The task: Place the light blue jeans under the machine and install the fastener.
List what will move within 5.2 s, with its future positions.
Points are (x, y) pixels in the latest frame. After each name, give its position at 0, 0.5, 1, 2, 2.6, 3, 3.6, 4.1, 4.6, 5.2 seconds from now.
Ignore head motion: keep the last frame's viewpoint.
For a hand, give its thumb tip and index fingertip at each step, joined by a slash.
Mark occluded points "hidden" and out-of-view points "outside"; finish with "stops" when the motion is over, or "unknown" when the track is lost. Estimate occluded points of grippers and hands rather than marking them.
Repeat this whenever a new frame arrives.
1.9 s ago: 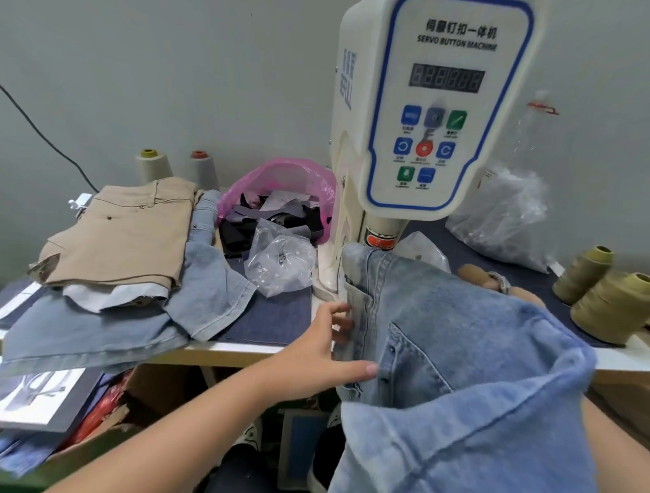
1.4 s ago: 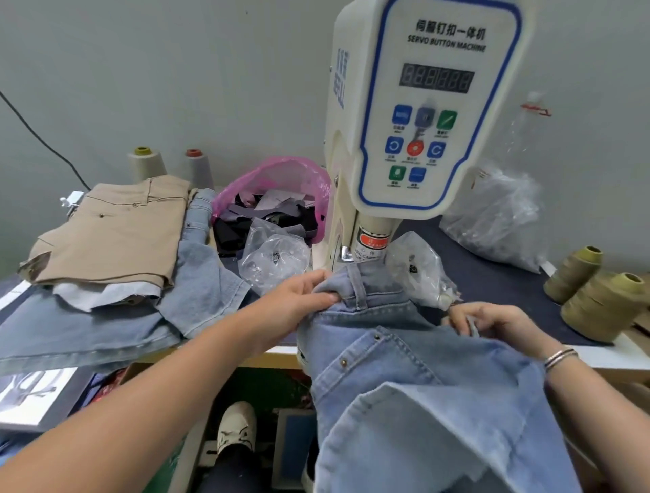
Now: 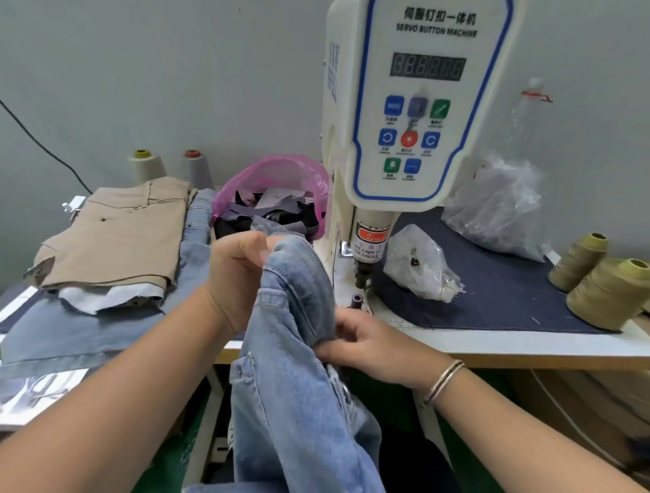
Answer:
light blue jeans: (297, 376) (374, 382) (370, 388) (322, 366) (315, 367) (315, 366) (314, 369) (314, 368) (327, 375) (319, 375)
left hand: (290, 254)/(305, 251) (363, 290)/(349, 276) (358, 361)/(349, 327) (310, 286)/(315, 294) (298, 297)/(304, 295) (299, 293)/(305, 293) (295, 294)/(305, 294) (297, 293)/(304, 284) (320, 306)/(331, 309) (320, 306)/(315, 321)
right hand: (308, 350)/(294, 325) (402, 274)/(374, 280) (409, 275)/(374, 290) (363, 282)/(352, 269) (375, 304)/(361, 281) (371, 302)/(363, 283) (375, 301)/(383, 297) (375, 303)/(384, 299) (429, 266)/(424, 269) (400, 265)/(407, 266)

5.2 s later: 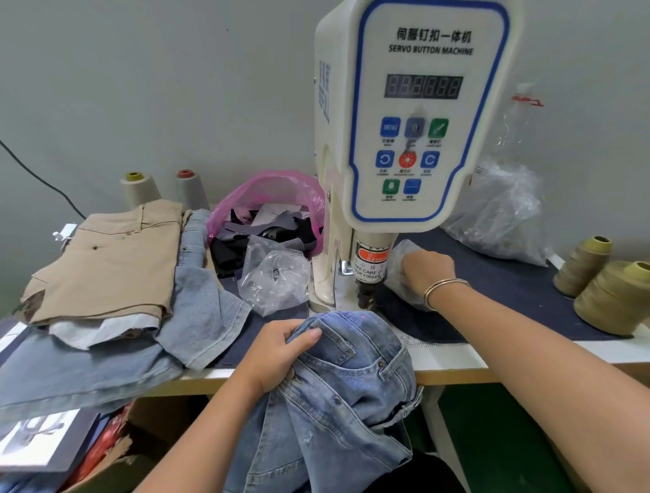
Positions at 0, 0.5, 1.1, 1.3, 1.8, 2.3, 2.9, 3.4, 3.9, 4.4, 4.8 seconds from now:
light blue jeans: (325, 401) (328, 403) (332, 414) (333, 418) (311, 417) (308, 418) (306, 422) (296, 424) stops
left hand: (322, 328)/(317, 342) (321, 326)/(321, 339) (341, 356)/(310, 371) (349, 355)/(321, 367) (325, 355)/(299, 362) (325, 350)/(301, 359) (321, 353)/(294, 361) (317, 352)/(287, 355) stops
right hand: (402, 278)/(409, 279) (417, 281)/(421, 276) (374, 306)/(382, 311) (368, 302)/(376, 307) (366, 305)/(366, 313) (368, 303)/(361, 307) (285, 272)/(283, 285) (283, 271)/(279, 270) (276, 274)/(276, 276) (278, 275)/(278, 276) (273, 280)/(276, 287)

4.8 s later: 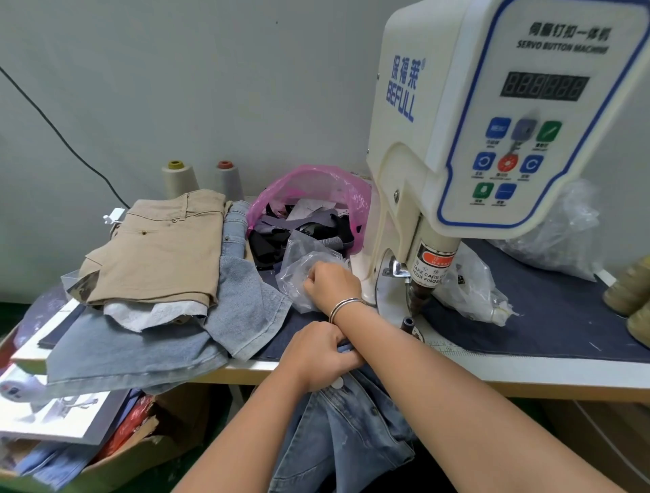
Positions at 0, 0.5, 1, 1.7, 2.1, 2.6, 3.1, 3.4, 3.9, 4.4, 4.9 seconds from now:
light blue jeans: (340, 427) (341, 425) (352, 420) (353, 420) (352, 423) (368, 412) (388, 410) (391, 400) (386, 394) (396, 396) (397, 394)
left hand: (362, 357)/(330, 356) (366, 351)/(350, 361) (365, 353)/(342, 359) (365, 352)/(344, 361) (368, 352)/(346, 360) (422, 334)/(408, 326) (377, 334)/(387, 325) (398, 324)/(403, 332) (391, 303)/(391, 314) (394, 306)/(401, 318) (401, 304)/(407, 314)
right hand: (313, 277)/(314, 284) (346, 319)/(352, 335) (410, 314)/(414, 317) (408, 319)/(404, 315) (421, 328)/(412, 315) (427, 363)/(414, 352) (438, 309)/(417, 308) (436, 301)/(415, 307) (428, 347)/(412, 298) (437, 318)/(435, 284) (444, 332)/(430, 293)

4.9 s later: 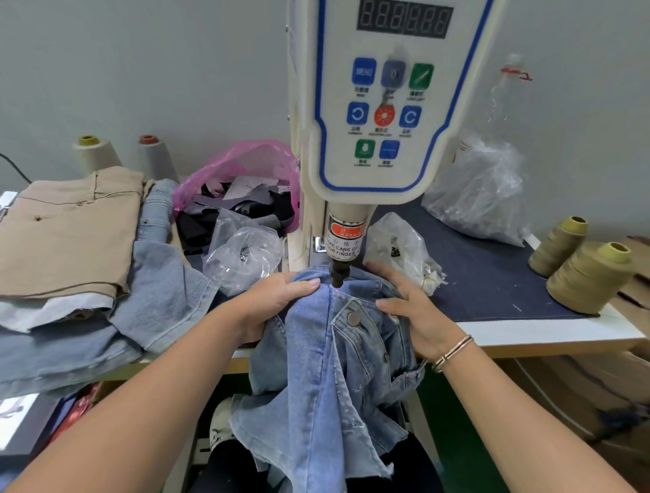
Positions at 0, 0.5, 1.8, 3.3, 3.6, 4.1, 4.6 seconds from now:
light blue jeans: (325, 371) (325, 373) (296, 386) (276, 400) stops
left hand: (327, 279)/(334, 290) (318, 284)/(329, 290) (301, 287)/(306, 309) (276, 317)/(251, 326) stops
right hand: (373, 305)/(362, 267) (373, 303)/(361, 268) (345, 342)/(333, 300) (395, 253)/(398, 256) (400, 247)/(397, 257) (416, 232)/(420, 241) (342, 280)/(332, 298)

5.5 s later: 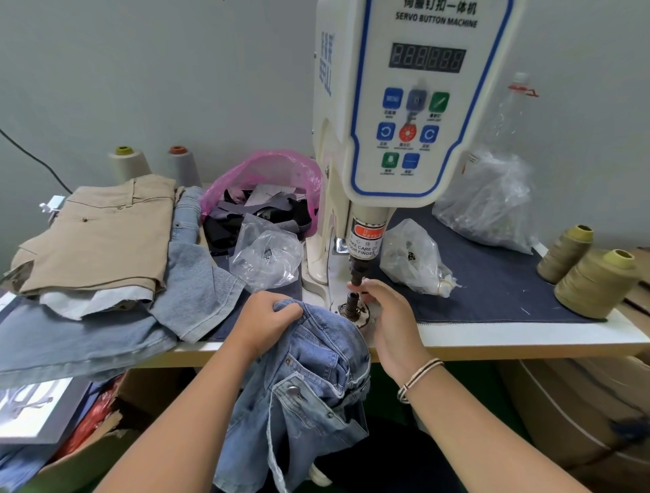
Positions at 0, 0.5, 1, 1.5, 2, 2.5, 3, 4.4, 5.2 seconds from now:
light blue jeans: (300, 388) (297, 392) (296, 394) (290, 393) (292, 395) (292, 393) (299, 392) (294, 395) (336, 404)
left hand: (300, 310)/(276, 320) (300, 310)/(276, 319) (300, 311)/(273, 318) (294, 310)/(271, 321) (302, 316)/(277, 326) (301, 317)/(277, 328) (300, 313)/(276, 321) (299, 310)/(277, 321) (338, 339)/(326, 342)
right hand: (358, 283)/(351, 284) (362, 311)/(342, 312) (277, 236)/(273, 240) (272, 254)/(266, 242) (266, 259)/(268, 263) (269, 251)/(269, 257) (360, 303)/(361, 306) (323, 412)/(328, 400) (344, 344)/(351, 337)

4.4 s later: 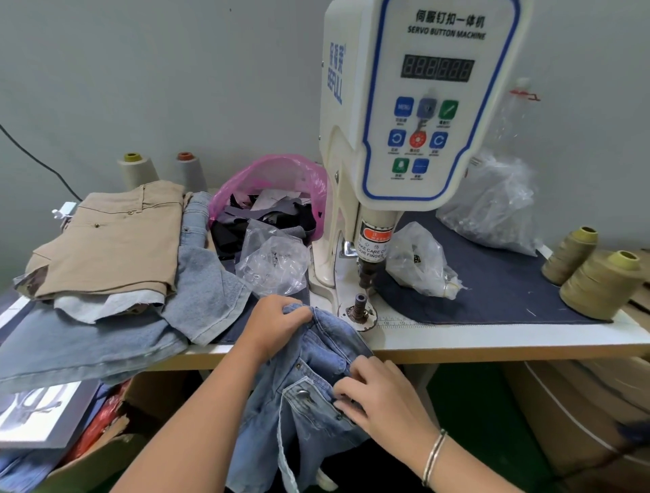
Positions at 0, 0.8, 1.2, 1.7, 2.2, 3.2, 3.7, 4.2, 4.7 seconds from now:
light blue jeans: (305, 396) (349, 404) (356, 405) (360, 402) (358, 385) (354, 384) (351, 384) (353, 385) (351, 392)
small metal rivet cap: hidden hidden hidden hidden hidden hidden hidden (361, 302) (335, 327)
left hand: (308, 313)/(287, 323) (350, 340)/(339, 343) (350, 342)/(327, 355) (343, 333)/(324, 343) (333, 309)/(324, 322) (334, 304)/(336, 315) (334, 302)/(337, 313) (339, 310)/(335, 317) (347, 326)/(357, 324)
right hand: (333, 414)/(337, 401) (355, 345)/(362, 338) (372, 338)/(376, 352) (375, 334)/(398, 352) (372, 300)/(376, 317) (377, 296)/(380, 309) (377, 295)/(381, 309) (377, 300)/(381, 314) (357, 307)/(365, 326)

